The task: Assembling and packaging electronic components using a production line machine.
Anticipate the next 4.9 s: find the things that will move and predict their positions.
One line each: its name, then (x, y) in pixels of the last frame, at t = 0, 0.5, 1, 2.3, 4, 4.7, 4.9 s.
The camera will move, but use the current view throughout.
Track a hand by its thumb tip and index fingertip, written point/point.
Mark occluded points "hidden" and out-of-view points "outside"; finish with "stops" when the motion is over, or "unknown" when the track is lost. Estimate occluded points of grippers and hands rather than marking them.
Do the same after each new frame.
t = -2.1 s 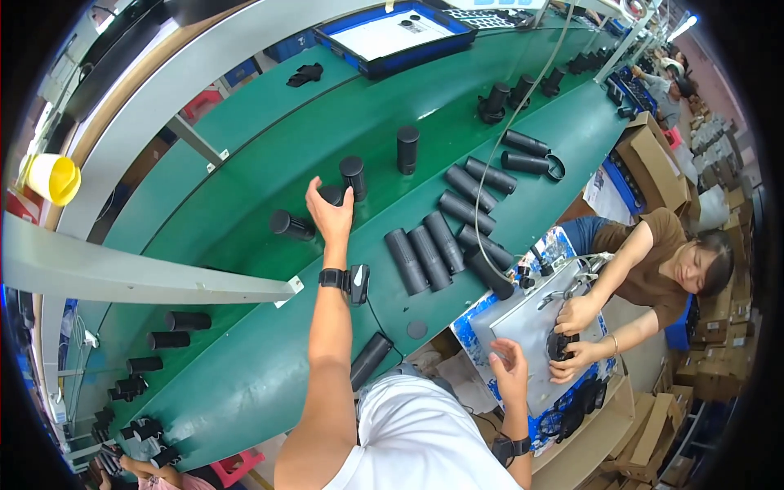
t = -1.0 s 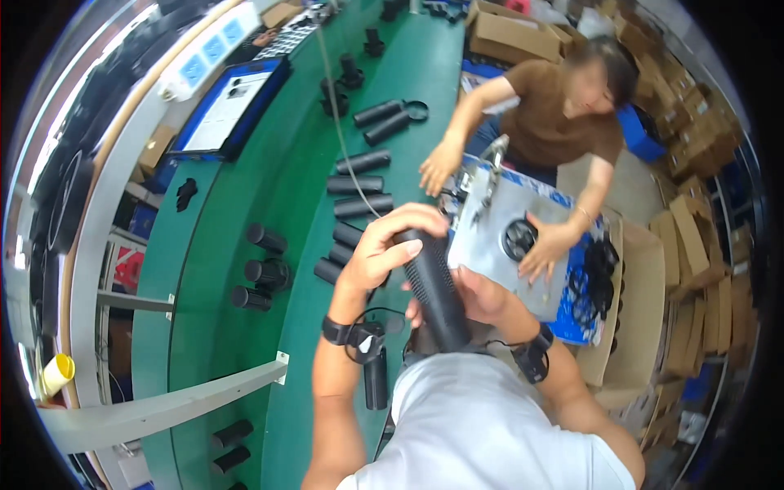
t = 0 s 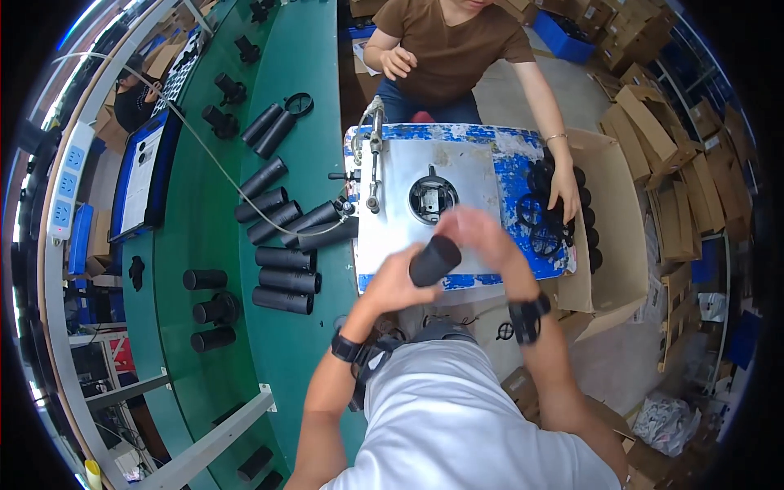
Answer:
black perforated microphone body: (434, 262) (431, 233) (444, 233) (460, 179) (451, 196) (442, 189) (427, 173)
left hand: (437, 292)/(434, 252) (409, 246)/(422, 213) (429, 252)/(425, 226) (394, 256)/(397, 252) (339, 180)/(333, 172) (335, 189)/(329, 184) (341, 227)/(330, 192)
right hand: (458, 230)/(442, 223) (445, 193)/(447, 186) (450, 190)/(454, 182) (461, 175)/(468, 152) (436, 200)/(441, 178) (432, 196)/(435, 174) (463, 185)/(439, 126)

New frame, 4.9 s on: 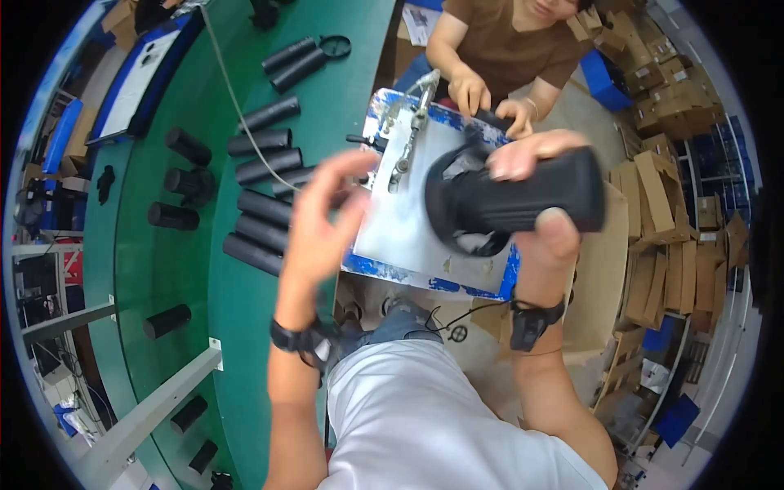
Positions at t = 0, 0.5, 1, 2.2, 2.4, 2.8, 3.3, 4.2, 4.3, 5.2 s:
black perforated microphone body: (524, 196) (465, 251) (460, 273) (170, 239) (172, 226) (175, 214) (179, 197) stops
black perforated microphone body: (174, 217) (174, 217) (174, 217) (174, 217) (174, 217) (176, 184) (227, 299) (252, 275) stops
black perforated microphone body: (187, 147) (187, 147) (187, 147) (187, 147) (187, 147) (187, 147) (187, 147) (182, 79) (176, 96) (516, 190)
left hand: (372, 202)/(372, 156) (384, 329)/(417, 254) (398, 339)/(415, 289) (173, 225)/(153, 237) (167, 207)/(143, 212) (184, 178)/(168, 169) (243, 310)/(236, 328) (256, 310)/(251, 309) (235, 309)/(231, 302) (449, 240)/(451, 217)
right hand: (573, 239)/(559, 154) (473, 356)/(460, 181) (478, 385)/(470, 210) (370, 306)/(364, 275) (390, 303)/(385, 273) (405, 305)/(404, 273) (269, 246)/(260, 223) (203, 80)/(182, 72) (206, 103)/(185, 86) (490, 198)/(531, 166)

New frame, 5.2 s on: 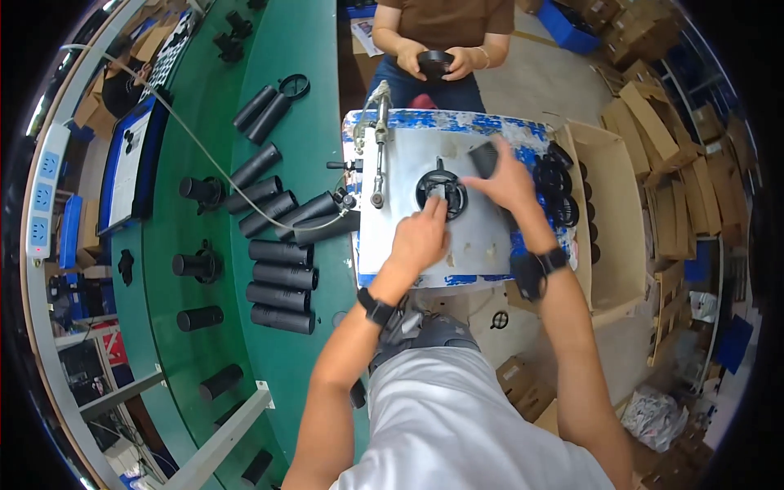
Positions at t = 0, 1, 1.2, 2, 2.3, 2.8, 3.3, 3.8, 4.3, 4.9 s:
black perforated microphone body: (490, 165) (468, 163) (505, 170) (480, 175) (454, 185) (459, 181) (457, 187) (468, 175) (218, 295) (204, 270)
black perforated microphone body: (200, 318) (200, 318) (200, 318) (200, 318) (200, 318) (200, 318) (200, 318) (200, 318) (200, 318) (174, 272)
left hand: (443, 235)/(438, 213) (435, 228)/(439, 210) (414, 252)/(415, 231) (421, 238)/(417, 222) (417, 244)/(419, 238) (413, 248)/(418, 243) (332, 164)/(331, 159) (324, 184)/(314, 172) (227, 295)/(206, 302) (187, 262)/(162, 273)
right hand: (468, 183)/(498, 137) (456, 180)/(481, 142) (497, 157)/(512, 134) (485, 180)/(495, 145) (442, 182)/(455, 161) (443, 185)/(453, 164) (441, 195)/(451, 167) (492, 173)/(496, 142) (317, 317)/(292, 273) (414, 258)/(404, 242)

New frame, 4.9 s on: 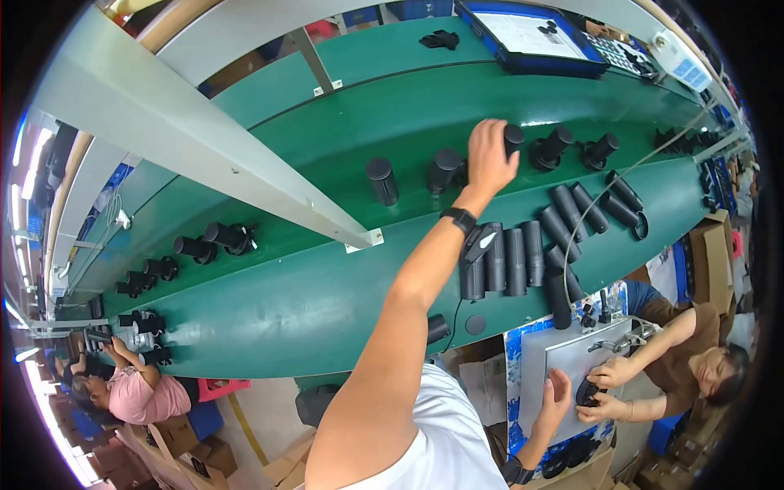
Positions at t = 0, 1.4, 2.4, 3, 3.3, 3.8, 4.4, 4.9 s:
black perforated microphone body: (511, 142) (563, 410) (610, 400) (606, 389) (620, 421) (603, 397) stops
left hand: (514, 153)/(504, 124) (543, 385)/(537, 408) (565, 387)/(578, 384) (566, 393)/(570, 384) (562, 384)/(578, 382) (562, 374)/(571, 376) (562, 376)/(570, 378) (609, 294)/(610, 289)
right hand: (547, 383)/(556, 371) (580, 423)/(584, 395) (594, 394)/(626, 399) (588, 386)/(613, 393) (630, 410)/(639, 418) (603, 382)/(617, 396) (603, 383)/(615, 387) (597, 387)/(612, 390)

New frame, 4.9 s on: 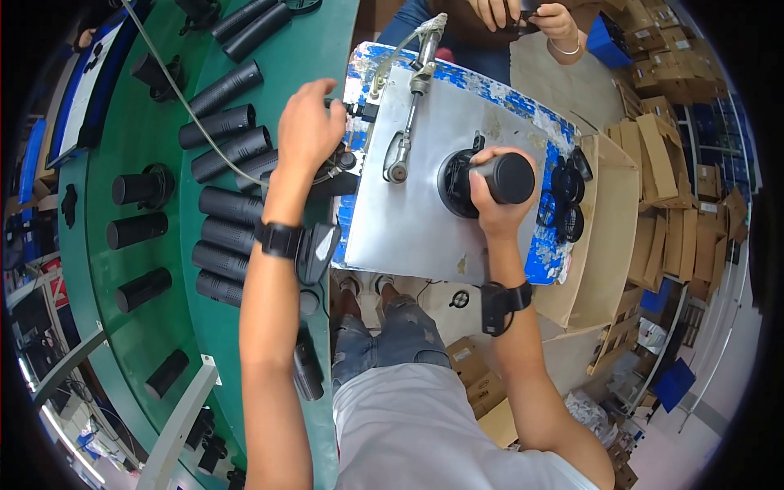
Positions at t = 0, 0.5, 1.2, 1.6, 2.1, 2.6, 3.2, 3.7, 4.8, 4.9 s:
black perforated microphone body: (496, 179) (499, 180) (683, 265) (609, 410) (592, 478) outside outside (478, 463) (426, 449) (426, 438)
left hand: (333, 96)/(332, 88) (337, 116)/(330, 116) (421, 255)/(421, 145) (458, 427)/(393, 248) (449, 458)/(381, 312) (369, 438)/(337, 318) outside/(327, 319) (390, 453)/(323, 263) (282, 394)/(348, 328) (275, 384)/(339, 313)
right hand: (477, 176)/(500, 154) (478, 174)/(500, 153) (744, 291)/(723, 121) unknown

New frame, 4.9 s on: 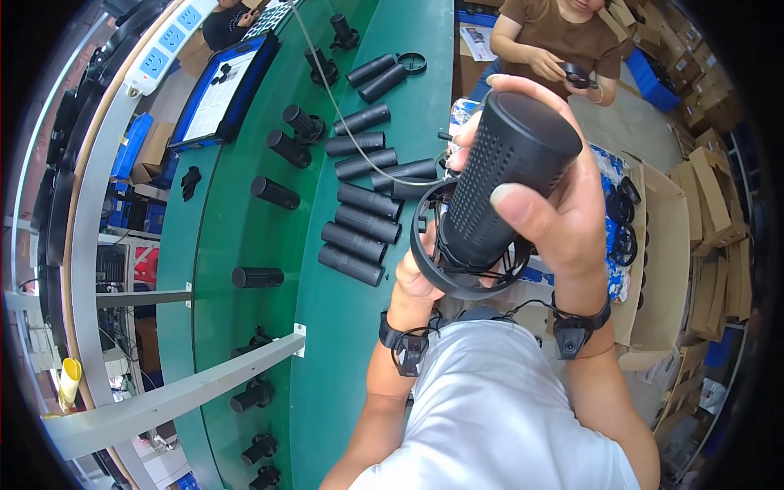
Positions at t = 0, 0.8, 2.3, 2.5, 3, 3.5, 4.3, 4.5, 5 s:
black perforated microphone body: (505, 181) (499, 174) (493, 192) (509, 178) (270, 198) (260, 197) (257, 188) stops
black perforated microphone body: (289, 149) (289, 149) (289, 149) (289, 149) (289, 149) (289, 149) (289, 149) (210, 117) (202, 134)
black perforated microphone body: (276, 194) (276, 194) (276, 194) (276, 194) (276, 194) (276, 194) (242, 138) (265, 135) (247, 143)
black perforated microphone body: (257, 278) (257, 278) (257, 278) (257, 278) (257, 278) (257, 278) (257, 278) (192, 218) (195, 283)
left hand: (412, 242)/(458, 204) (465, 272)/(433, 191) (436, 265)/(452, 199) (442, 266)/(469, 202) (341, 279)/(340, 262) (351, 333)/(353, 325) (281, 221)/(256, 211) (283, 224)/(266, 213) (246, 284)/(224, 277)
right hand: (508, 194)/(492, 82) (459, 199)/(515, 71) (487, 218)/(476, 108) (487, 208)/(491, 106) (314, 208)/(304, 157) (275, 208)/(267, 183) (291, 120)/(294, 86) (297, 118)/(302, 95) (279, 107)/(278, 76)

